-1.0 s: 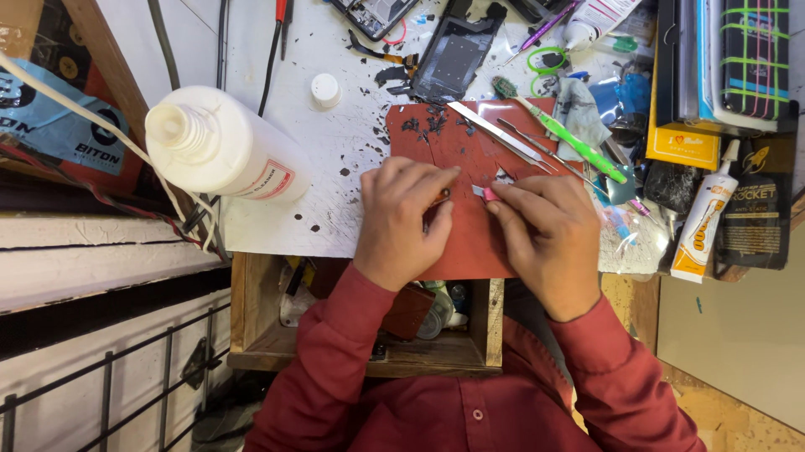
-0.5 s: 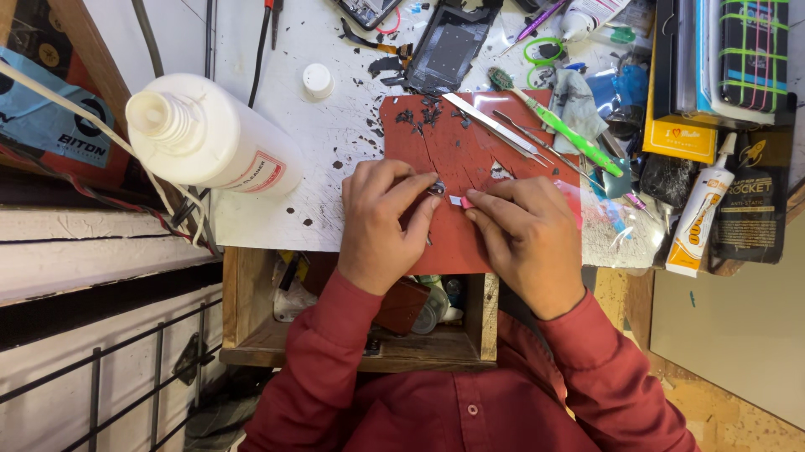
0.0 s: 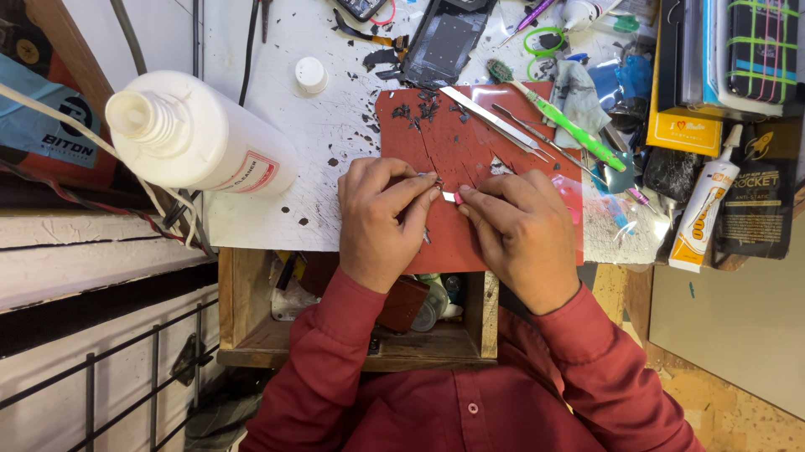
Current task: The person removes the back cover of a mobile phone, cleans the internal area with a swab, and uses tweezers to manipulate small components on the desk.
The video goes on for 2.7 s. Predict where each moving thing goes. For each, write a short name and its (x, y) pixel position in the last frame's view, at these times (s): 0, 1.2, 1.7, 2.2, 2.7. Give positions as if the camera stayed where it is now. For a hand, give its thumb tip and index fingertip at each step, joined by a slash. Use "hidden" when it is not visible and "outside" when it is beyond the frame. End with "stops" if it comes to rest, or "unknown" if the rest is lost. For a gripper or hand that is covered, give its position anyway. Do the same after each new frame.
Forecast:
small blade with pink handle: (454, 197) (452, 191) (448, 208) stops
right hand: (463, 209)/(462, 190) (458, 195)/(460, 188) (459, 217)/(455, 200) (452, 220)/(450, 203) (454, 218)/(448, 201)

